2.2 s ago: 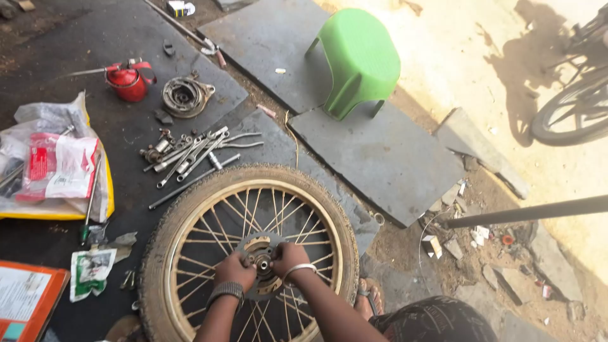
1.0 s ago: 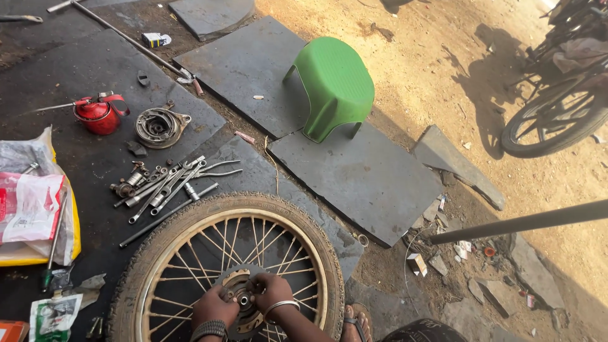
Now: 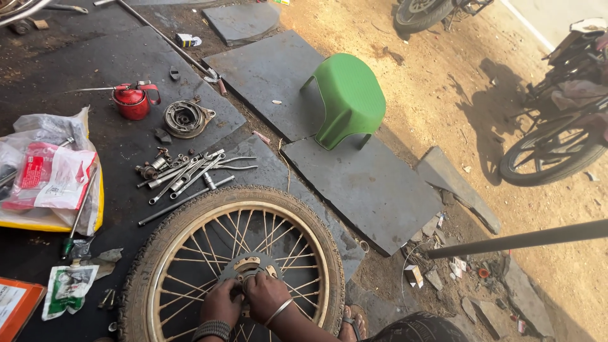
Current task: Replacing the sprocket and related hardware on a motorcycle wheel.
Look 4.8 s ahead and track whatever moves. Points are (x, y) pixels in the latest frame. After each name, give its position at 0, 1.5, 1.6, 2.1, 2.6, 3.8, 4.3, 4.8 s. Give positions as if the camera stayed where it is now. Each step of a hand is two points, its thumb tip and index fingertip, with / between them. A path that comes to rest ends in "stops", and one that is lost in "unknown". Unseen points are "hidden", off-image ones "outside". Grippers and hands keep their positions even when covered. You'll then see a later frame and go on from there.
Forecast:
dark toothed sprocket with metal hub carrier: (249, 280) (251, 281) (251, 280) (246, 280) (247, 284) (249, 308) stops
handful of steel bolts: (106, 299) (106, 299) (106, 299) (106, 299) (106, 299) (128, 318) hidden hidden
left hand: (242, 299)/(239, 290) (242, 299)/(243, 282) (245, 298)/(244, 282) (245, 299)/(244, 279) (244, 303)/(244, 280) (136, 311)/(125, 304) (136, 318)/(132, 320) (150, 333)/(151, 308)
right hand: (251, 300)/(255, 287) (248, 296)/(256, 298) (248, 296)/(255, 298) (250, 296)/(256, 298) (251, 300)/(258, 300) outside outside outside

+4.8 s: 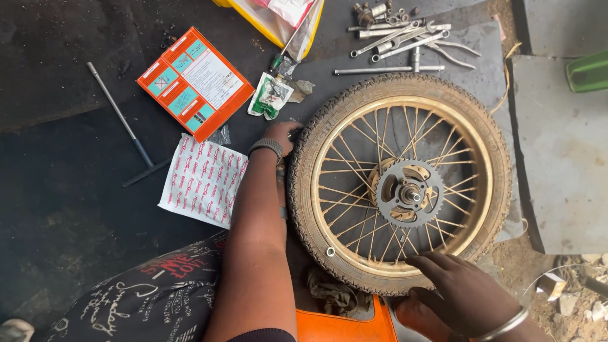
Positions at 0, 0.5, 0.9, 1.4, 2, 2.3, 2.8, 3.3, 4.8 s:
dark toothed sprocket with metal hub carrier: (409, 193) (409, 193) (409, 193) (409, 193) (409, 193) (409, 193) (396, 175) (388, 174) (406, 180)
handful of steel bolts: hidden hidden (259, 125) (279, 123) (501, 181) (528, 252) outside (586, 235) outside
left hand: (293, 145)/(301, 126) (274, 142)/(267, 131) (266, 132)/(258, 132) (283, 128)/(271, 125) (495, 189)/(472, 176) (541, 296)/(550, 210) (379, 181)/(374, 166) (381, 179)/(381, 170) (392, 184)/(400, 171)
right hand: (416, 295)/(406, 254) (411, 285)/(401, 247) (409, 282)/(401, 243) (408, 279)/(402, 244) (496, 184)/(490, 165) (521, 189)/(486, 204) (581, 209)/(572, 189) (559, 201)/(540, 186) (550, 229)/(539, 201)

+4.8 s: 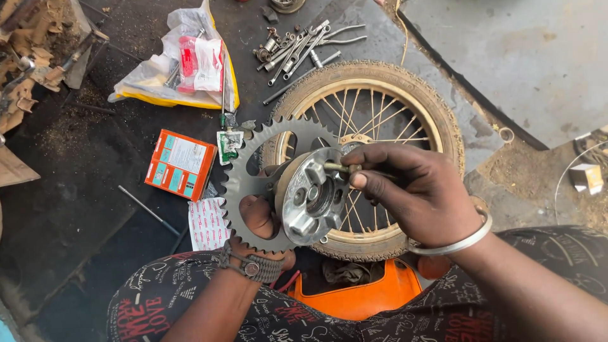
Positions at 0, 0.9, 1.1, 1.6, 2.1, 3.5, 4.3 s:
dark toothed sprocket with metal hub carrier: (288, 185) (279, 185) (277, 188) (276, 189) (281, 190) (280, 181) (293, 179)
handful of steel bolts: (342, 168) (340, 172) (336, 176) (337, 178) (340, 178) (354, 172) (382, 160)
left hand: (275, 194)/(289, 179) (263, 174)/(270, 166) (266, 174)/(279, 170) (270, 181)/(278, 171) (271, 196)/(279, 168) (258, 173)/(262, 170) (295, 178)/(275, 170)
right hand: (357, 181)/(349, 162) (356, 185)/(364, 173) (348, 194)/(358, 178) (346, 196)/(353, 169) (344, 195)/(353, 167) (363, 189)/(360, 163) (407, 164)/(390, 143)

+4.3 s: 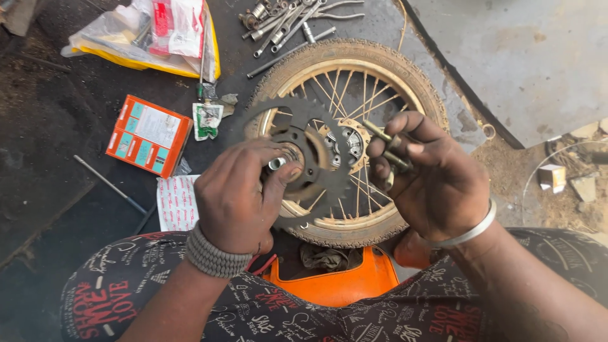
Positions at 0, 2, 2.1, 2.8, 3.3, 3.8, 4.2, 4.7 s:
dark toothed sprocket with metal hub carrier: (290, 161) (326, 183) (326, 183) (334, 201) (358, 193) (366, 191) (371, 189) (376, 183)
handful of steel bolts: (388, 147) (477, 79) (476, 85) (451, 111) hidden hidden hidden hidden
right hand: (414, 153)/(397, 130) (486, 95)/(490, 42) (484, 98)/(489, 45) (461, 113)/(456, 82) (396, 169)/(365, 169) (418, 154)/(366, 159) (423, 154)/(373, 154) (433, 150)/(379, 154)

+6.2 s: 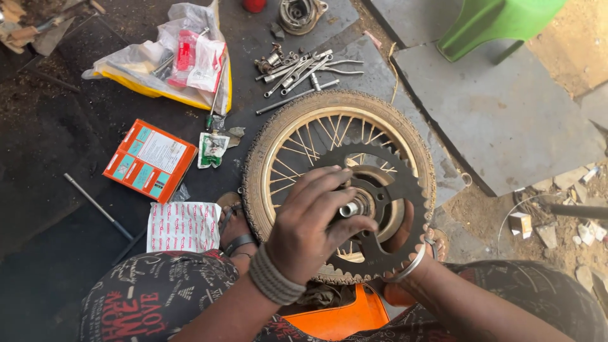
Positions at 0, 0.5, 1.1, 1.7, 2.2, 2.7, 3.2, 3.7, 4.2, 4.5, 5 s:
dark toothed sprocket with metal hub carrier: (363, 209) (286, 180) (304, 199) (304, 198) (342, 222) (344, 214) (344, 216) (334, 220) (335, 221) (336, 221) (340, 223)
handful of steel bolts: hidden hidden (401, 180) (392, 177) (391, 165) (395, 167) (400, 169) (358, 219) hidden hidden hidden
left hand: (373, 223)/(349, 192) (304, 177)/(313, 166) (295, 192)/(312, 177) (285, 198)/(306, 185) (341, 216)/(329, 195) (361, 230)/(346, 205) (351, 220)/(336, 204) (350, 227)/(336, 202) (346, 221)/(335, 198) (345, 217)/(336, 197) (347, 220)/(341, 201)
right hand: (401, 193)/(362, 192) (379, 186)/(353, 197) (397, 175)/(393, 173) (388, 182)/(383, 179) (390, 181)/(382, 173) (390, 190)/(383, 174) (416, 171)/(409, 156) (383, 221)/(361, 203) (372, 228)/(369, 215) (374, 231)/(361, 213) (368, 244)/(362, 212)

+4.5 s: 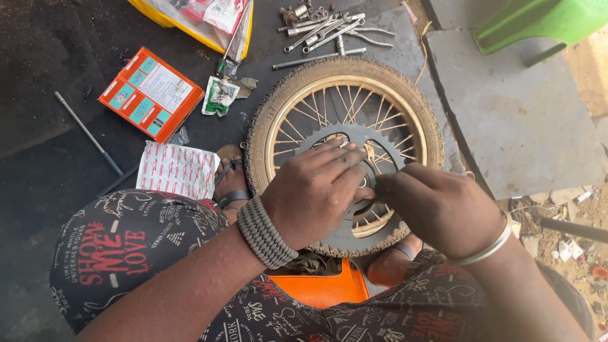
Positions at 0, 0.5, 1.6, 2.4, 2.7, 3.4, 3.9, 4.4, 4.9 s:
dark toothed sprocket with metal hub carrier: (356, 188) (361, 191) (363, 197) (357, 197) (356, 196) (358, 191) (360, 185) (369, 187) (367, 189)
left hand: (367, 186)/(361, 164) (369, 189)/(366, 169) (371, 196)/(368, 173) (367, 196)/(363, 176) (369, 196)/(364, 175) (369, 192)/(367, 171) (371, 186)/(362, 166) (387, 179)/(373, 182) (391, 184)/(371, 182)
right hand: (391, 205)/(382, 185) (381, 217)/(381, 185) (374, 216)/(397, 194) (379, 224)/(385, 182) (376, 216)/(386, 192) (375, 212)/(393, 198) (385, 201)/(387, 180) (400, 197)/(397, 178) (398, 199)/(398, 175)

